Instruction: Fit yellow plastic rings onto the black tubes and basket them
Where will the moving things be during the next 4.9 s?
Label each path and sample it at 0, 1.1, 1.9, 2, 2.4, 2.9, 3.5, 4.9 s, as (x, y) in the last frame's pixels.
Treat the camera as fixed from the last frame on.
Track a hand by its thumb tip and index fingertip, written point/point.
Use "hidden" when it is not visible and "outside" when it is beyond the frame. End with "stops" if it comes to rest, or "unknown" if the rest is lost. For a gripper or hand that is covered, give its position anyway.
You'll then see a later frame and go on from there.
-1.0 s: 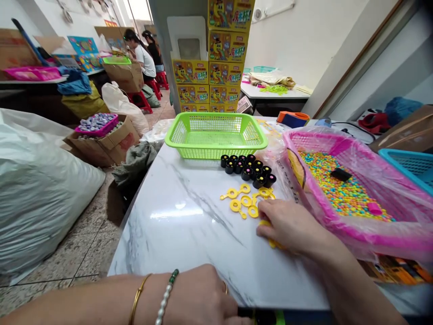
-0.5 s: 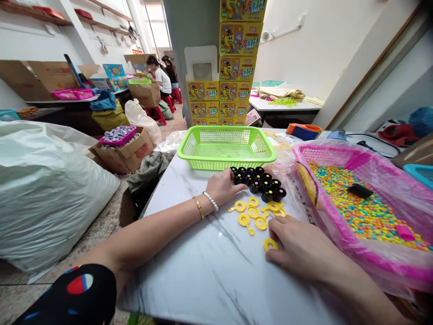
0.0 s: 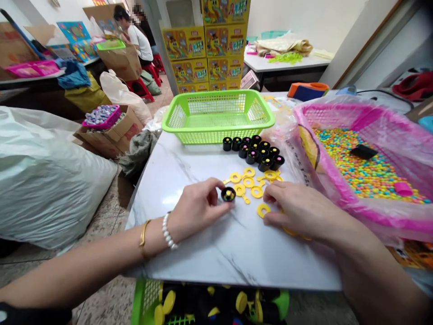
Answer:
black plastic tube: (228, 194) (222, 223) (220, 222) (220, 222) (219, 222) (218, 218) hidden hidden
yellow plastic ring with tab: (264, 210) (236, 218) (232, 222) (233, 219) (232, 217) (233, 216) (236, 224) hidden
left hand: (232, 203)/(226, 191) (239, 234)/(236, 218) (234, 217)/(245, 232) (235, 220)/(243, 232) (240, 237)/(236, 203) (233, 228)/(237, 225) (237, 234)/(243, 226) (237, 303)/(224, 293)
right hand: (268, 209)/(269, 203) (231, 219)/(232, 208) (230, 221)/(235, 217) (231, 221)/(235, 217) (246, 216)/(242, 209) (236, 219)/(237, 208) (231, 225)/(233, 214) (245, 188)/(244, 181)

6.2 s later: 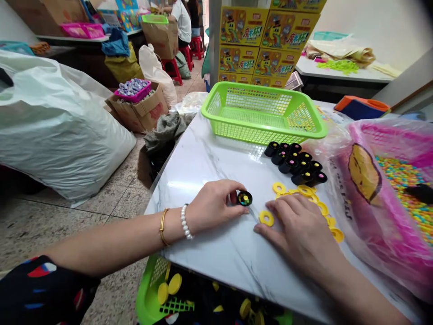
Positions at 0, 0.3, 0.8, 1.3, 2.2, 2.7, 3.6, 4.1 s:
black plastic tube: (244, 198) (252, 218) (248, 219) (249, 218) (251, 223) (252, 226) hidden hidden
yellow plastic ring with tab: (267, 218) (266, 214) (257, 221) (260, 219) (261, 219) (262, 226) stops
left hand: (248, 212)/(248, 195) (256, 233)/(257, 214) (257, 229)/(252, 218) (252, 228)/(253, 222) (262, 219)/(265, 232) (258, 236)/(258, 223) (270, 231)/(276, 245) (278, 244)/(277, 229)
right hand: (258, 223)/(267, 210) (265, 222)/(262, 205) (258, 228)/(249, 208) (260, 225)/(253, 207) (258, 225)/(255, 216) (267, 236)/(253, 216) (263, 236)/(265, 228) (286, 226)/(273, 224)

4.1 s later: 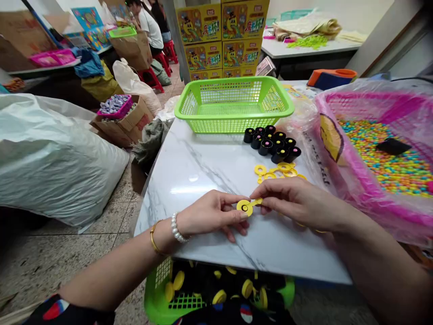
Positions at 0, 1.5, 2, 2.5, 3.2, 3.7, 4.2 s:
black plastic tube: (249, 135) (249, 135) (249, 135) (247, 134) (237, 199) (231, 202) hidden
yellow plastic ring with tab: (260, 170) (260, 170) (260, 170) (247, 183) (247, 192) (241, 199) (241, 201)
left hand: (255, 220)/(259, 209) (259, 234)/(252, 213) (243, 320)/(256, 307) (248, 140)/(245, 132) (234, 208)/(239, 194) (237, 207)/(240, 197) (241, 196)/(249, 205)
right hand: (263, 204)/(252, 205) (249, 199)/(247, 191) (270, 169)/(268, 165) (243, 192)/(249, 189) (249, 197)/(242, 186) (243, 204)/(233, 192) (240, 207)/(236, 200)

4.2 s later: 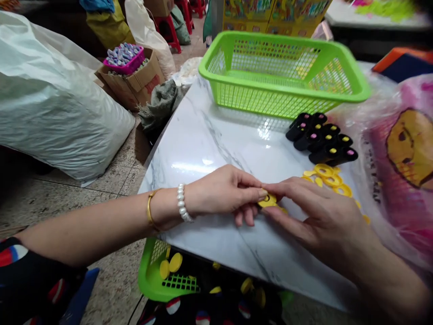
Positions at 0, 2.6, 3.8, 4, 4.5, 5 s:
black plastic tube: (323, 154) (322, 155) (262, 185) (261, 185) (262, 194) (258, 196)
yellow plastic ring with tab: hidden (302, 181) (279, 200) (281, 193) (281, 194) (273, 196)
left hand: (272, 194)/(279, 207) outside (265, 196)/(269, 183) (262, 196)/(268, 182) (268, 207)/(273, 191) (266, 206)/(276, 198)
right hand: (268, 207)/(263, 197) (324, 157)/(335, 147) (290, 192)/(280, 184) (289, 192)/(283, 179) (287, 204)/(279, 185) (276, 205)/(270, 191)

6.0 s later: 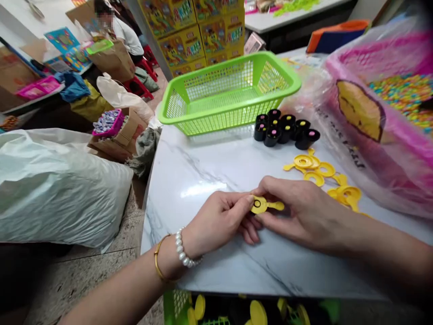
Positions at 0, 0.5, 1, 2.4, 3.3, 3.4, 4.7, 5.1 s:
yellow plastic ring with tab: (259, 205) (258, 201) (266, 211) outside hidden hidden hidden hidden
black plastic tube: (307, 139) (307, 139) (307, 139) (298, 145) (255, 189) (256, 195) (256, 202) (254, 204)
yellow plastic ring with tab: hidden hidden hidden (303, 192) (293, 193) (291, 192) (264, 201) (264, 201)
left hand: (260, 195)/(266, 223) (272, 221)/(266, 195) (275, 222)/(275, 217) outside (270, 211)/(260, 178) (269, 212)/(264, 189) (267, 211)/(265, 198) (262, 199)/(265, 220)
right hand: (261, 212)/(264, 208) (285, 211)/(265, 198) (273, 215)/(268, 206) (296, 150)/(302, 142) (295, 197)/(302, 193) (288, 196)/(297, 187) (265, 209)/(259, 200) (263, 205)/(259, 197)

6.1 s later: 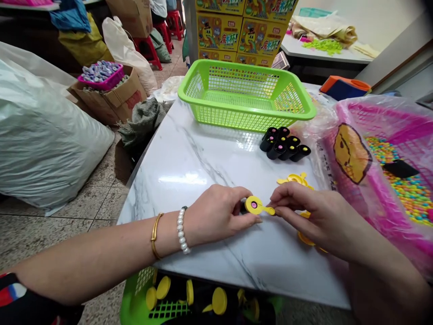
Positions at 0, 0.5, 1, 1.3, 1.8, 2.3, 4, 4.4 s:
yellow plastic ring with tab: (254, 205) (253, 203) (257, 203) (259, 211) (255, 201) (268, 309) hidden hidden
green basket of capped tubes: (202, 300) (202, 300) (202, 300) (202, 300) (202, 300) (202, 300) (213, 322) outside
left hand: (260, 220)/(256, 206) (256, 216)/(262, 206) (255, 209)/(265, 207) (257, 217)/(262, 212) (259, 216)/(258, 210) outside/(275, 297) (128, 290)/(127, 250) (129, 288)/(130, 250)
right hand: (280, 210)/(274, 206) (279, 211)/(267, 205) (269, 223)/(256, 192) (256, 205)/(256, 196) (250, 199)/(250, 194) (293, 177)/(284, 177) (290, 303)/(280, 286) (291, 320)/(283, 283)

